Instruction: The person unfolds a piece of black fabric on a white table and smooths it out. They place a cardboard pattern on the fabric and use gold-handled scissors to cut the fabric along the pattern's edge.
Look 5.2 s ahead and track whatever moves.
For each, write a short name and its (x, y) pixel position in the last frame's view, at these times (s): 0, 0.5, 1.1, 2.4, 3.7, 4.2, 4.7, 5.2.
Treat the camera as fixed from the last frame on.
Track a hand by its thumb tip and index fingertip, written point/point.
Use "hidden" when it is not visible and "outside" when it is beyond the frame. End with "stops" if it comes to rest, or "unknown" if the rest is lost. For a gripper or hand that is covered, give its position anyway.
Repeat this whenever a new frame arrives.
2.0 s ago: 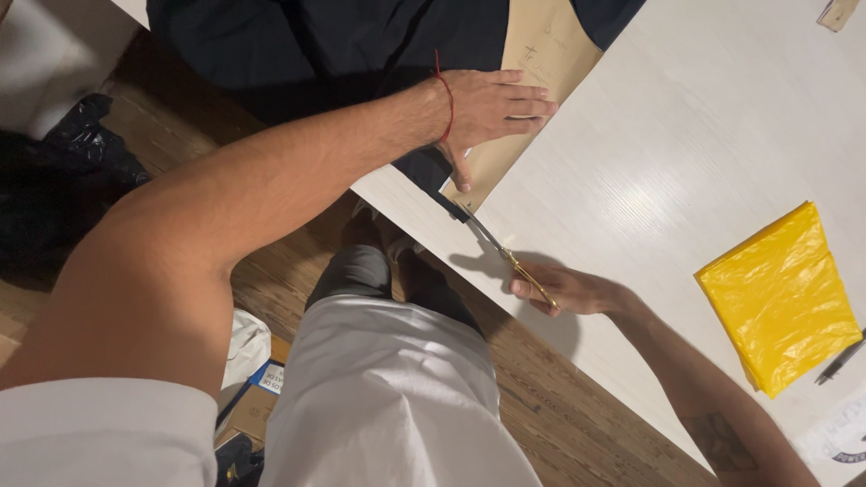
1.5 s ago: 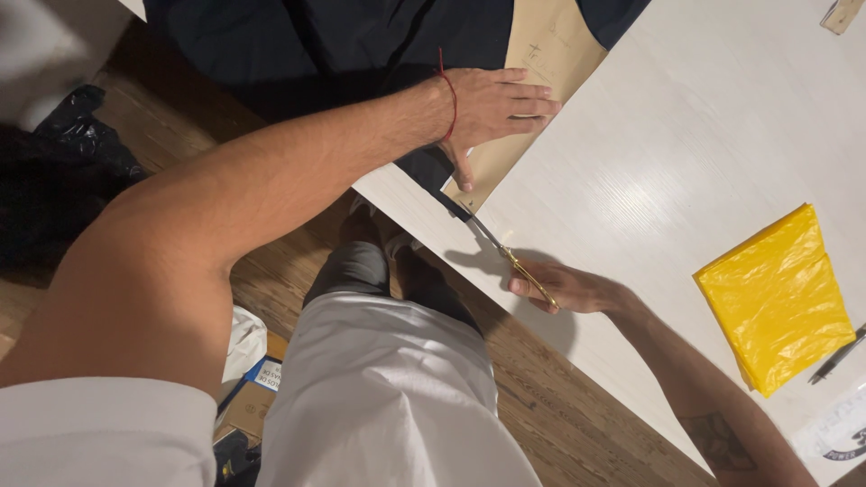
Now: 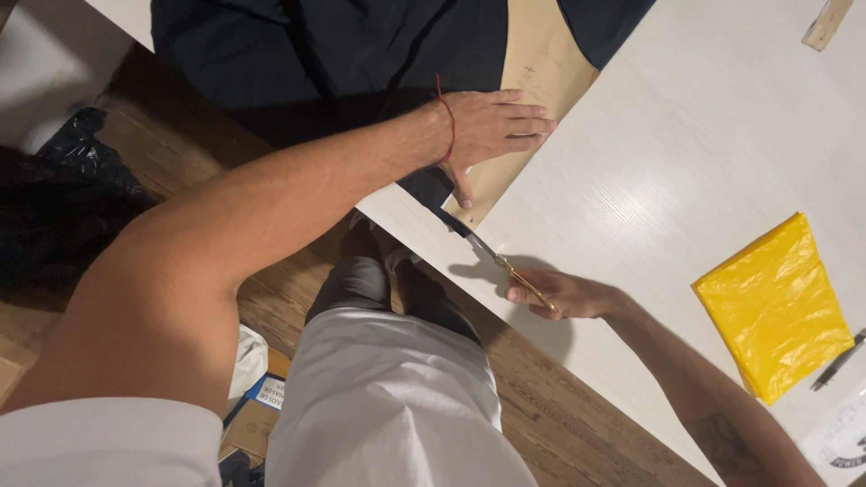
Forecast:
gold-handled scissors: (503, 262) (502, 260) (503, 259) (522, 280) (531, 297) (518, 276) (521, 272) (513, 261)
left hand: (463, 210)/(544, 138) (464, 211)/(546, 139) (468, 213)/(545, 143) (465, 213)/(543, 143) (481, 198)/(535, 158) (457, 230)/(450, 231) (452, 223)/(455, 240) (455, 229)/(457, 238)
right hand: (509, 296)/(509, 303) (508, 296)/(525, 301) (506, 287)/(518, 302) (528, 311)/(536, 324) (533, 323)/(537, 340) (537, 303)/(548, 315) (531, 294)/(550, 302) (523, 285)/(537, 293)

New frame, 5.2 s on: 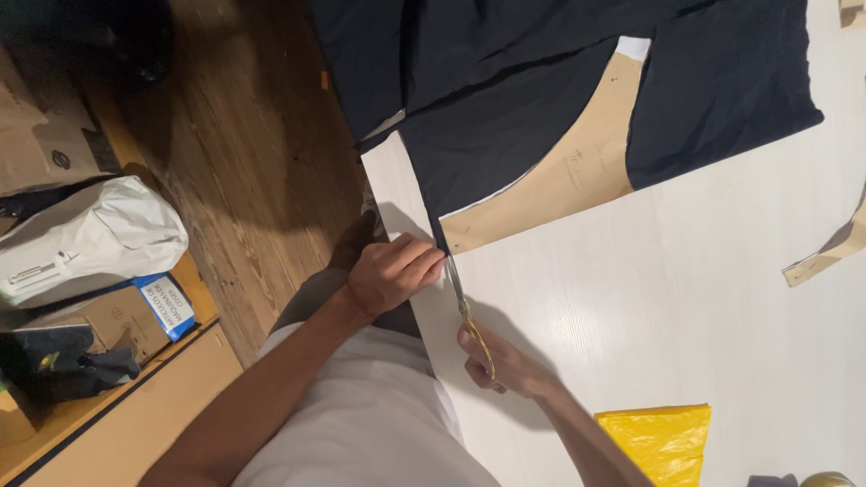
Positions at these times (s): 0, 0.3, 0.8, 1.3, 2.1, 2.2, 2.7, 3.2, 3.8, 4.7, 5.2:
gold-handled scissors: (465, 310) (462, 299) (462, 286) (463, 282) (460, 269) (460, 269) (461, 262) (460, 252) (452, 239) (522, 294) (498, 292)
thin black fabric strip: hidden hidden hidden hidden hidden hidden (438, 230) (436, 230) (431, 232) (471, 303) (492, 341)
left hand: (436, 250)/(433, 258) (432, 249)/(432, 258) (437, 249)/(434, 258) (441, 249)/(435, 257) (440, 249)/(435, 255) (440, 248)/(435, 254) (439, 247)/(433, 254) (437, 245)/(433, 253) (431, 250)/(428, 256) (441, 223)/(456, 219) (440, 221)/(453, 215)
right hand: (461, 335)/(468, 351) (460, 326)/(457, 340) (459, 314)/(457, 328) (459, 309)/(461, 325) (455, 298)/(462, 315) (453, 298)/(462, 315) (455, 288)/(467, 307) (457, 274)/(470, 293) (450, 259)/(467, 275) (465, 282)/(494, 292) (456, 255)/(475, 280)

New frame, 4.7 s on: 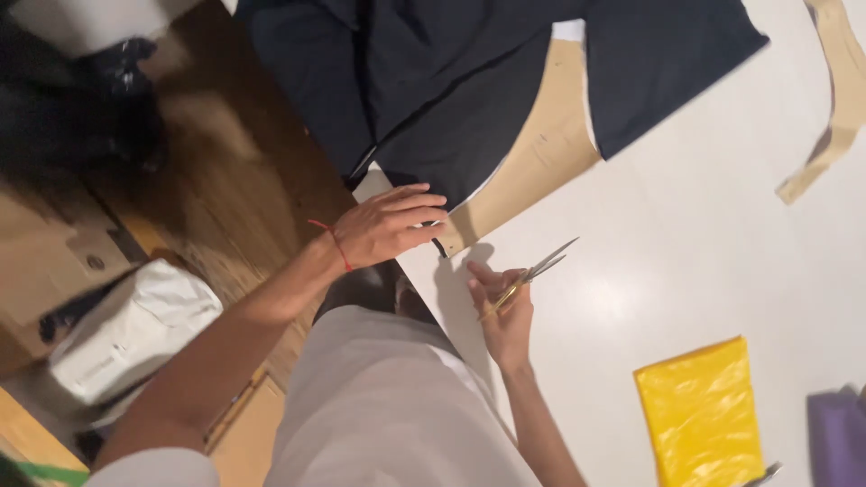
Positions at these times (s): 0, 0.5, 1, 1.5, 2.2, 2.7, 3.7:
gold-handled scissors: (522, 279) (501, 282) (486, 272) (455, 267) (455, 269) (386, 297) (372, 287)
thin black fabric strip: (478, 298) (507, 327) stops
left hand: (432, 234)/(444, 227) (430, 233)/(440, 225) (446, 241)/(469, 222) (508, 222)/(569, 178) (505, 221)/(569, 179) (434, 218)/(438, 208) (435, 212)/(431, 216)
right hand: (468, 281)/(497, 283) (454, 259)/(478, 276) (445, 251)/(468, 272) (443, 244)/(458, 270) (437, 250)/(459, 273) (367, 314)/(348, 322) (352, 298)/(335, 313)

